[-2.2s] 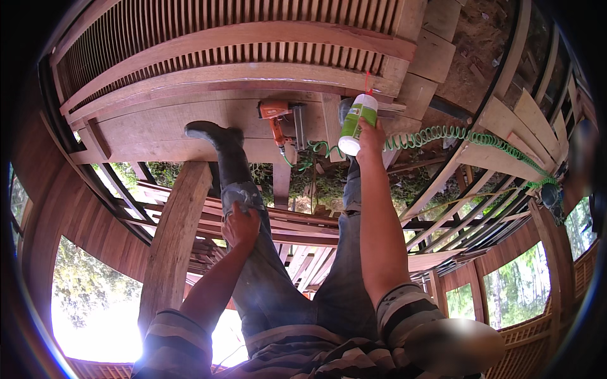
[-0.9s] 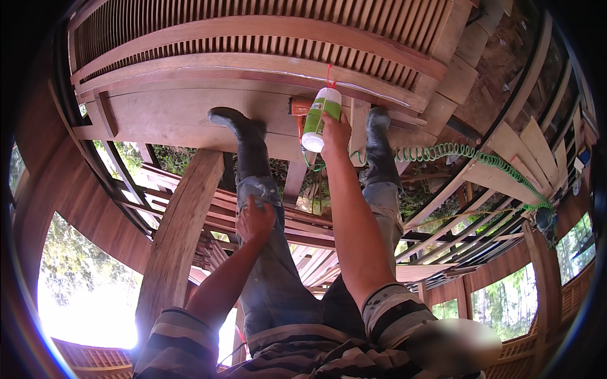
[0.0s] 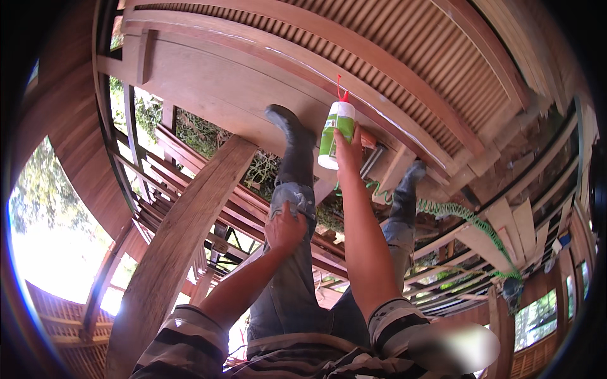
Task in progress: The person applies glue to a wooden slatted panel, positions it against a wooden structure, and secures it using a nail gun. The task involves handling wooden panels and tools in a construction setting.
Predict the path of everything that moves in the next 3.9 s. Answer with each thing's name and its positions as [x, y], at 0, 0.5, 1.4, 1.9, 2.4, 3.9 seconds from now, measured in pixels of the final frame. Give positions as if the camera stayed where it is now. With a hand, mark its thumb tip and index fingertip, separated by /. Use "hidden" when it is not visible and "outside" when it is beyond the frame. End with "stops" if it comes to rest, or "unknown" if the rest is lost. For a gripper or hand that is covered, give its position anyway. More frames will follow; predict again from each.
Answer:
white and green glue bottle: [337, 135] [271, 82] [292, 82] [236, 53] [204, 31] [269, 51]
left hand: [299, 214]/[285, 201] [287, 203]/[277, 190] [275, 192]/[269, 180] [269, 186]/[267, 177] [261, 178]/[261, 170] [212, 161]/[216, 162]
right hand: [335, 130]/[353, 123] [264, 82]/[280, 61] [287, 82]/[298, 64] [237, 58]/[236, 33] [204, 35]/[200, 18] [269, 54]/[271, 33]

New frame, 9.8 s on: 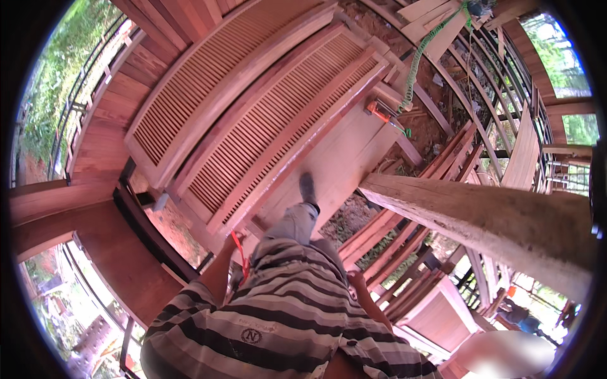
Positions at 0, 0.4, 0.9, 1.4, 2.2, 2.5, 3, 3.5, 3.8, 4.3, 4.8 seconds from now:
long reddish wooden strip: [294, 128] [294, 128] [290, 144] [302, 157] [315, 164] [318, 159] [316, 159] [311, 157] [315, 160] [315, 159] [311, 168]
left hand: [244, 232]/[240, 230] [275, 177]/[276, 176] [259, 169]/[262, 171] [268, 176]/[271, 176] [277, 193]/[279, 193] [276, 200]/[279, 199] [272, 201]/[275, 201] [268, 198]/[271, 198] [272, 201]/[276, 201] [271, 200]/[274, 200] [274, 205]/[275, 205]
right hand: [343, 272]/[347, 270] [373, 186]/[374, 185] [327, 101]/[329, 105] [346, 101]/[348, 101] [349, 118]/[350, 117] [344, 121]/[346, 119] [339, 120]/[341, 118] [336, 117]/[338, 116] [341, 124]/[343, 122] [339, 122]/[341, 120] [340, 127]/[340, 126]

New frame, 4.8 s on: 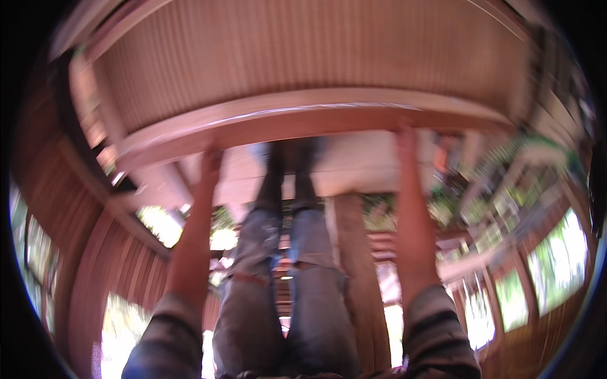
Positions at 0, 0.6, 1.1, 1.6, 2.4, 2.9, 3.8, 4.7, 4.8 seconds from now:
long reddish wooden strip: [308, 123] [311, 119] [315, 118] [324, 118] [324, 121] [322, 123] [405, 118] [393, 109] [393, 109]
left hand: [211, 143]/[214, 140] [228, 128]/[233, 127] [233, 124]/[237, 124] [234, 120]/[239, 122] [233, 119]/[241, 121] [232, 120]/[239, 123] [432, 123]/[441, 81] [417, 116]/[434, 71] [418, 117]/[438, 74]
right hand: [404, 119]/[405, 114] [423, 120]/[420, 116] [427, 119]/[425, 115] [423, 120]/[422, 118] [417, 122]/[414, 121] [412, 115]/[409, 117] [392, 114]/[393, 123] [492, 139]/[490, 143] [491, 136]/[490, 141]

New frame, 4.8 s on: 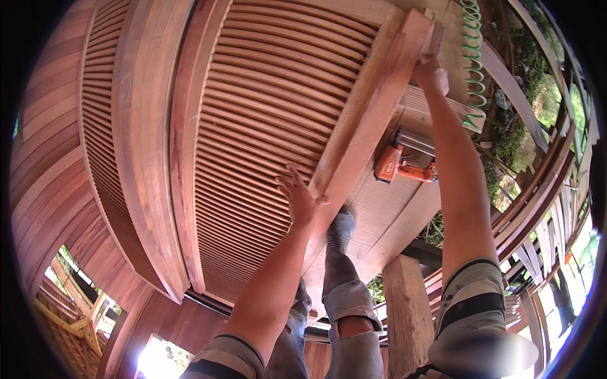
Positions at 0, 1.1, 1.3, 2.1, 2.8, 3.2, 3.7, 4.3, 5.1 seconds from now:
orange pneumatic nail gun: [402, 164] [402, 164] [402, 164] [402, 164] [466, 192] [424, 320] [319, 272] [317, 269] [307, 271]
small wooden block jig: [432, 43] [434, 99] [410, 205] [299, 320] [299, 320] [299, 320] [299, 320] [299, 320] hidden
green coiled air hose: [472, 57] [472, 57] [472, 57] [472, 57] [466, 109] [499, 242] [407, 273] [401, 265] [386, 277]
left hand: [328, 200]/[286, 165] [328, 198]/[285, 168] [328, 195]/[286, 164] [325, 186]/[283, 155] [326, 189]/[286, 157] [329, 185]/[289, 154] [331, 186]/[286, 151] [330, 187]/[285, 154] [272, 199]/[269, 163]
right hand: [415, 59]/[425, 58] [447, 126]/[451, 112] [427, 227]/[430, 215] [388, 204]/[392, 189] [476, 200]/[473, 190] [428, 333]/[419, 317] [311, 293]/[303, 281] [311, 285]/[300, 277] [311, 282]/[300, 277]

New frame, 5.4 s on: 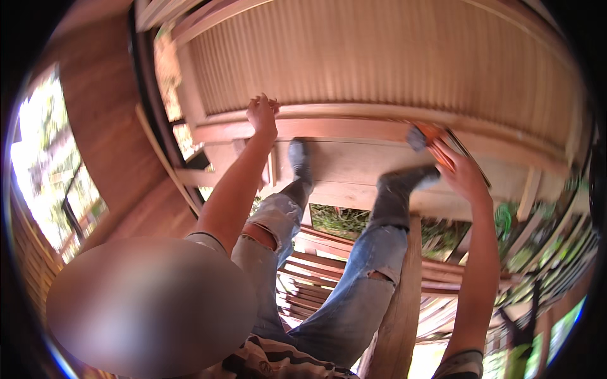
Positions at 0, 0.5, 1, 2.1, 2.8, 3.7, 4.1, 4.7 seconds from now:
long reddish wooden strip: [346, 129] [346, 129] [346, 129] [346, 129] [343, 113] [353, 95] [347, 80] [350, 96]
orange pneumatic nail gun: [438, 149] [452, 146] [452, 139] [456, 132] [444, 130] [199, 118] [200, 119] [204, 112]
small wooden block jig: hidden [283, 159] [293, 175] [244, 146] [226, 139] [241, 130] stops
green coiled air hose: [503, 220] [491, 215] [491, 207] [492, 212] [484, 212] [235, 164] [230, 151] [240, 150]
left hand: [267, 92]/[272, 96] [281, 165]/[287, 175] [280, 174]/[283, 183] [244, 146]/[248, 147] [236, 125]/[241, 129] [239, 123]/[245, 127] stops
right hand: [441, 167]/[438, 140] [457, 161]/[452, 138] [456, 156]/[452, 133] [455, 148]/[452, 127] [442, 144]/[441, 123] [185, 128]/[193, 117] [187, 131]/[195, 120] [191, 122]/[201, 113]

